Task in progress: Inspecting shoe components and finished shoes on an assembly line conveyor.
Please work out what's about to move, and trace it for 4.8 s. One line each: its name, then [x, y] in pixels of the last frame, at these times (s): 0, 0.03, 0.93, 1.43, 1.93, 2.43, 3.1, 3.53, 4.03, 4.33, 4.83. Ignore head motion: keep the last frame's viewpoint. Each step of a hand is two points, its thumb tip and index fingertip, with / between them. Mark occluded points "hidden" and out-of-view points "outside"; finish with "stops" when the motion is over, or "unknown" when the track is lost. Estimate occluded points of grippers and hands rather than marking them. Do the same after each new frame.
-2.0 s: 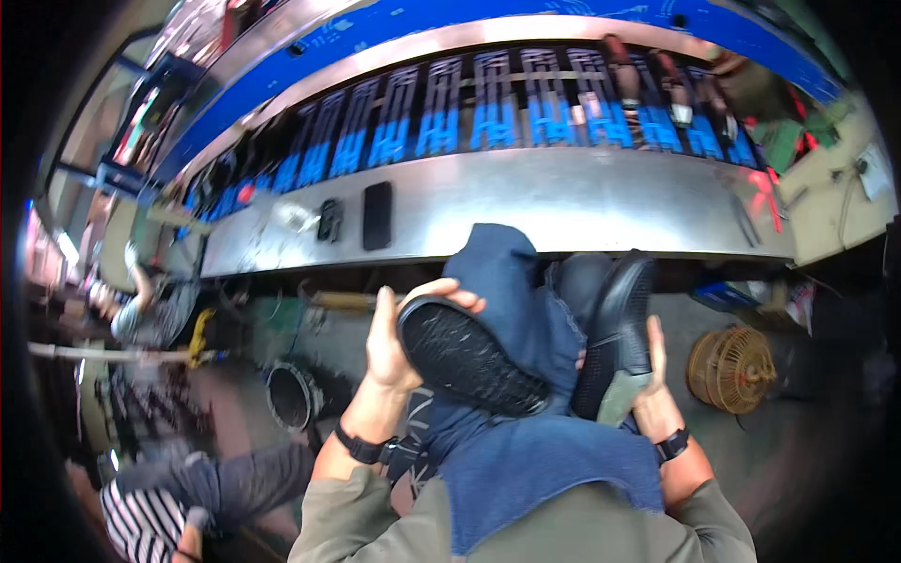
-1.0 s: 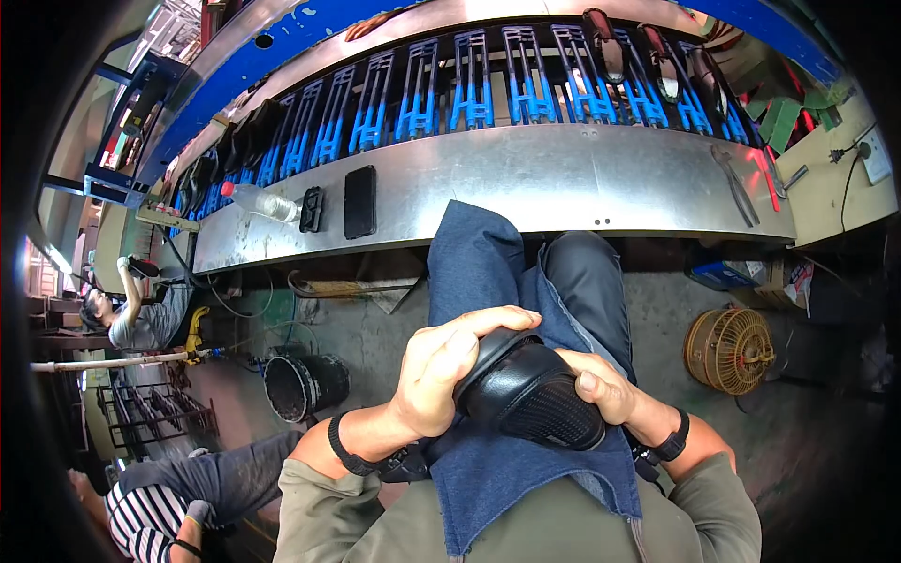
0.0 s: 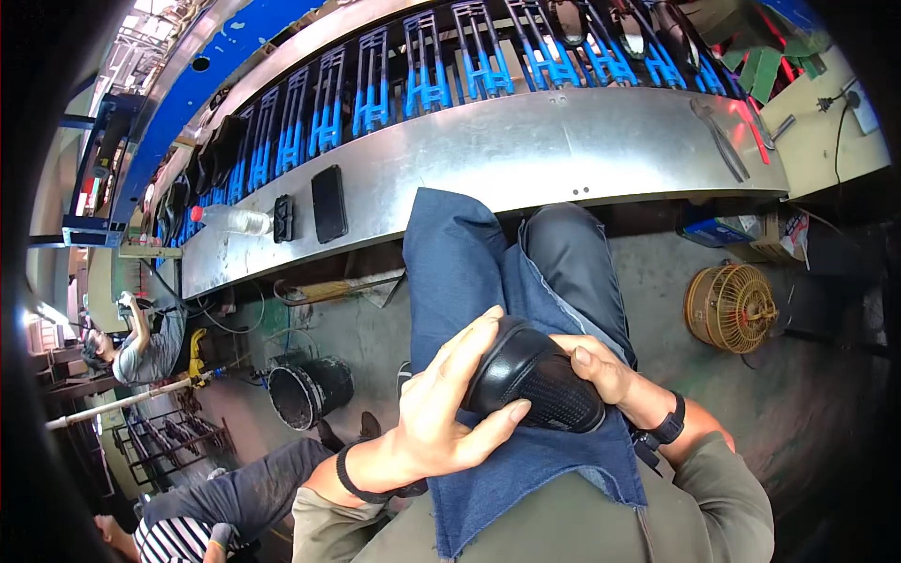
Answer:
black shoe upper on green last: [546, 383] [547, 382] [597, 346] [595, 359] [605, 346] [428, 321] [434, 392] [464, 385] [490, 315] [520, 314] [509, 286]
black rubber sole: [490, 359] [492, 358] [560, 309] [569, 333] [580, 320] [435, 254] [411, 313] [440, 312] [481, 365] [518, 340] [516, 368]
left hand: [520, 403]/[495, 316] [523, 399]/[495, 314] [547, 361]/[552, 260] [540, 373]/[557, 294] [570, 398]/[572, 301] [365, 296]/[434, 258] [414, 342]/[368, 254] [418, 301]/[415, 250] [444, 243]/[458, 241] [472, 231]/[499, 212] [498, 456]/[502, 448]
right hand: [573, 352]/[525, 358] [573, 351]/[527, 360] [631, 304]/[554, 293] [622, 312]/[551, 304] [632, 298]/[574, 291] [455, 399]/[482, 290] [460, 346]/[410, 289] [467, 359]/[458, 295] [520, 394]/[469, 396] [526, 210]/[513, 210] [549, 450]/[547, 443]

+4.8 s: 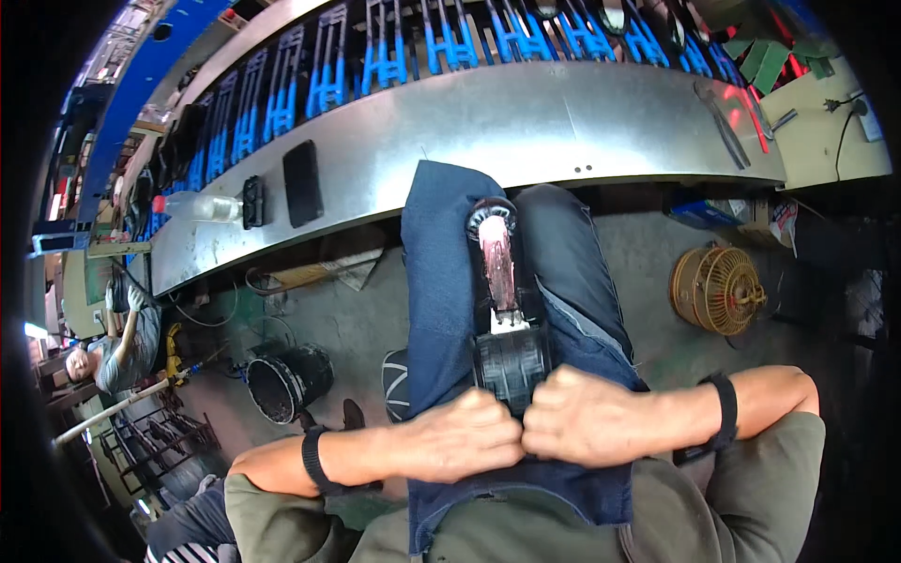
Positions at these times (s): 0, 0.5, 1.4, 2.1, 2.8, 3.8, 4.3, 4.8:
black shoe upper on green last: [498, 274] [496, 222] [511, 290] [460, 334] [502, 257] [566, 202] [326, 123] [295, 68]
black rubber sole: [510, 366] [501, 256] [515, 335] [418, 284] [487, 185] [544, 257] [327, 124] [304, 100]
black shoe upper on green last: outside outside outside outside outside outside [551, 20] [558, 90]
left hand: [495, 463]/[499, 454] [497, 262]/[486, 239] [504, 337]/[515, 240] [483, 362]/[408, 233] [505, 238]/[460, 181] [560, 260]/[533, 194] [318, 89]/[306, 86] unknown
right hand: [550, 453]/[547, 447] [505, 262]/[519, 228] [526, 347]/[496, 307] [470, 361]/[470, 173] [505, 217]/[498, 165] [631, 137]/[584, 169] [495, 27]/[507, 14] [575, 172]/[603, 133]

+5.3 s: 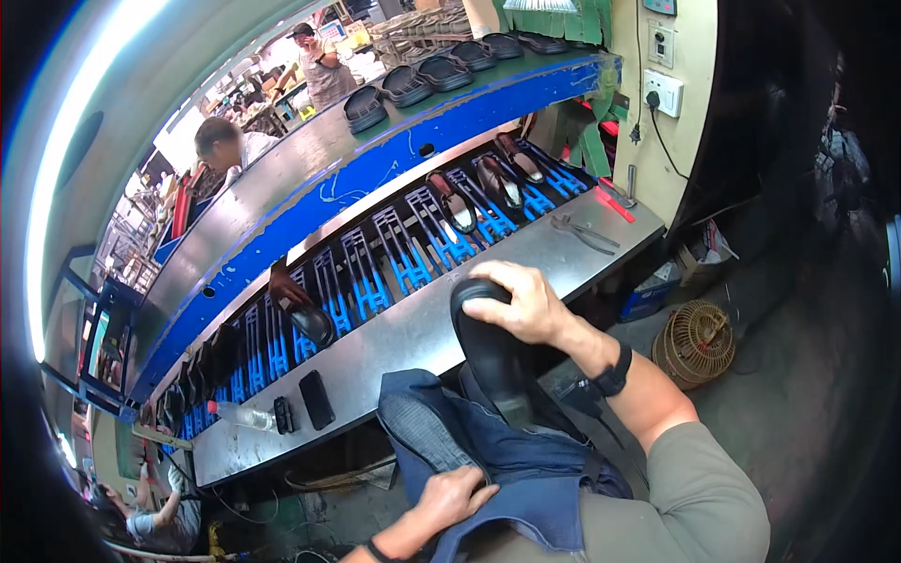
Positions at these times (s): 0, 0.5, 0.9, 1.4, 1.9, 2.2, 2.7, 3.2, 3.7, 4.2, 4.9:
black shoe upper on green last: [493, 349] [499, 412] [465, 412] [376, 449] [390, 449] [396, 449] [413, 444] [434, 435] [454, 425] [423, 431] [394, 426]
black rubber sole: [429, 434] [435, 440] [349, 452] [337, 424] [344, 425] [349, 429] [388, 436] [392, 420] [398, 394] [351, 399] [332, 407]
left hand: [495, 488]/[476, 484] [397, 396]/[396, 393] [316, 433]/[360, 408] [353, 435]/[401, 412] [366, 440]/[410, 418] [371, 443]/[417, 422] [445, 489]/[416, 424] [474, 457]/[412, 409] [461, 444]/[431, 385] [421, 421]/[402, 380] [448, 452]/[364, 387]
right hand: [472, 307]/[472, 280] [544, 405]/[522, 415] [535, 391]/[508, 411] [473, 446]/[449, 455] [475, 448]/[451, 449] [478, 449]/[453, 451] [486, 442]/[459, 452] [503, 424]/[467, 435] [519, 392]/[468, 411] [501, 405]/[455, 427] [475, 396]/[435, 412]

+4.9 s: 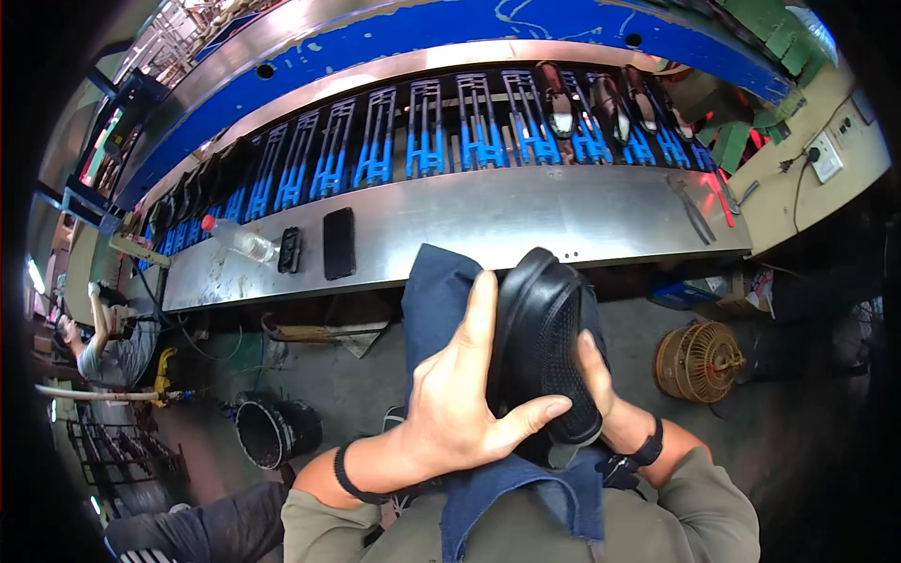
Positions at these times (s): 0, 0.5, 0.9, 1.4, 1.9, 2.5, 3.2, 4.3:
black shoe upper on green last: [552, 359] [421, 371] [488, 401] [484, 415] [492, 405] [507, 404] [516, 333] [523, 280]
black rubber sole: [510, 317] [449, 303] [497, 341] [484, 348] [484, 339] [501, 346] [551, 308] [538, 333]
left hand: [555, 394]/[485, 270] [405, 345]/[404, 281] [492, 360]/[451, 272] [468, 358]/[433, 287] [471, 359]/[435, 289] [483, 362]/[448, 288] [471, 262]/[505, 273] [540, 412]/[545, 395]
right hand: [585, 326]/[514, 321] [516, 400]/[511, 346] [489, 403]/[489, 292] [499, 405]/[467, 314] [523, 374]/[476, 310] [516, 391]/[496, 328] [532, 397]/[497, 391] [579, 393]/[571, 381]

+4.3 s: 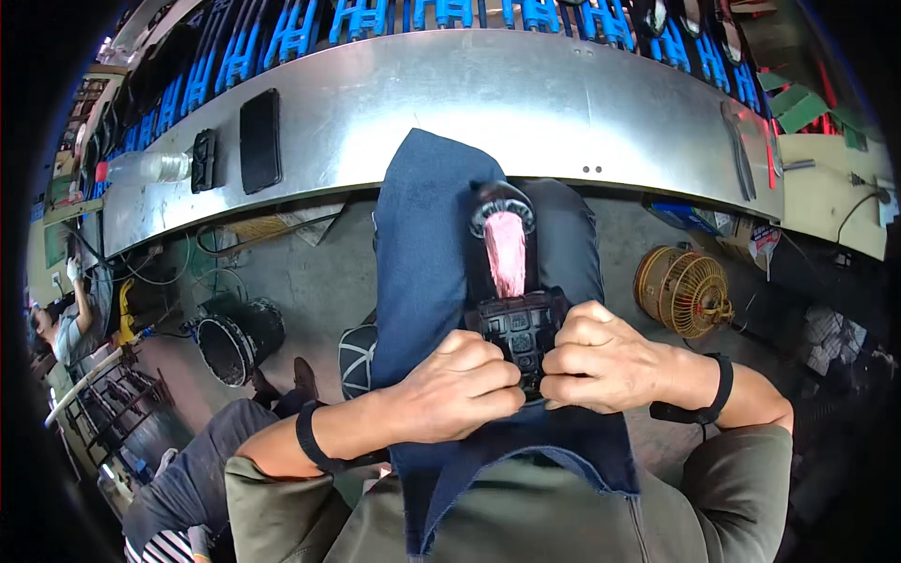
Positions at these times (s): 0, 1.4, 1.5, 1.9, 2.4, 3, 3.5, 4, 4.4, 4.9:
black shoe upper on green last: [504, 251] outside [581, 561] [556, 402] [554, 246] [653, 365] outside outside hidden hidden
black rubber sole: [518, 338] hidden hidden [572, 333] [554, 176] [658, 277] [401, 20] outside hidden hidden
black shoe upper on green last: [650, 14] [650, 14] [650, 14] [650, 14] [650, 14] [650, 14] [650, 14] outside [622, 89] [603, 82]
left hand: [507, 410]/[516, 394] [466, 475]/[396, 39] [480, 343]/[372, 13] [523, 325]/[486, 205] [537, 244]/[502, 162] [482, 346]/[456, 278] [391, 19]/[359, 23] [516, 14]/outside unknown
right hand: [561, 397]/[554, 386] [716, 398]/[739, 132] [638, 270]/[665, 76] [520, 333]/[544, 195] [538, 228]/[537, 168] [693, 343]/[664, 282] [549, 10]/outside [609, 14]/[588, 1] [578, 178]/[611, 139] [568, 167]/[594, 124]

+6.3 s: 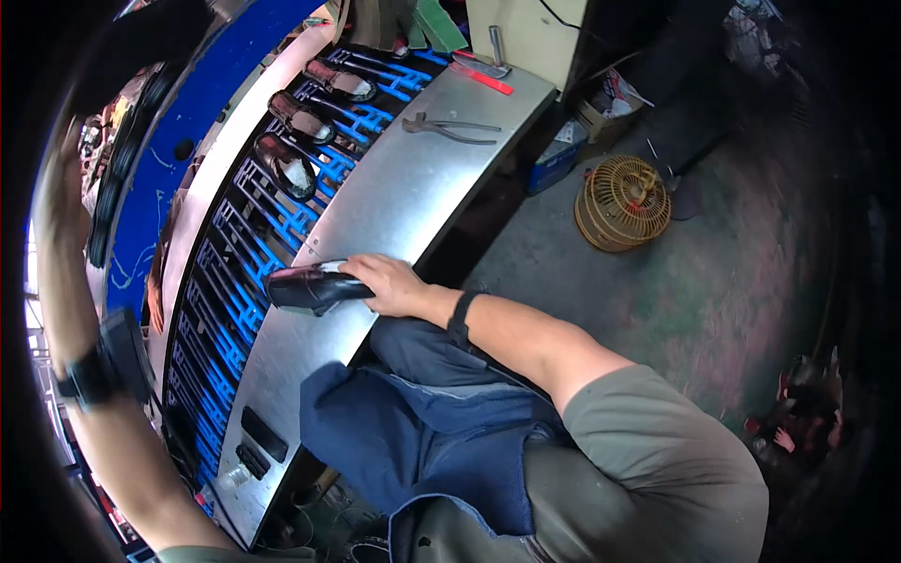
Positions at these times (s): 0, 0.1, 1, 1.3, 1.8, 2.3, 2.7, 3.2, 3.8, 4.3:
black shoe upper on green last: [318, 287] [389, 251] [431, 392] [436, 382] [372, 506] [375, 517] [377, 510] [380, 499] [397, 476] [410, 437]
black rubber sole: [141, 42] [214, 67] [373, 420] [358, 438] [326, 475] [323, 502] [324, 501] [327, 493] [337, 470] [347, 424]
left hand: [181, 57]/[184, 37] [186, 134]/[187, 103] [304, 398]/[314, 366] [268, 435]/[299, 391] [290, 469]/[332, 419] [295, 512]/[347, 450] [299, 511]/[350, 448] [311, 504]/[354, 445] [399, 481]/[310, 442] [413, 460]/[326, 401]
right hand: [425, 276]/[408, 243] [434, 270]/[418, 240] [447, 378]/[433, 357] [470, 376]/[453, 362] [421, 467]/[402, 444] [427, 478]/[405, 452] [424, 470]/[404, 451] [429, 462]/[408, 447] [438, 436]/[420, 433] [451, 368]/[407, 386]

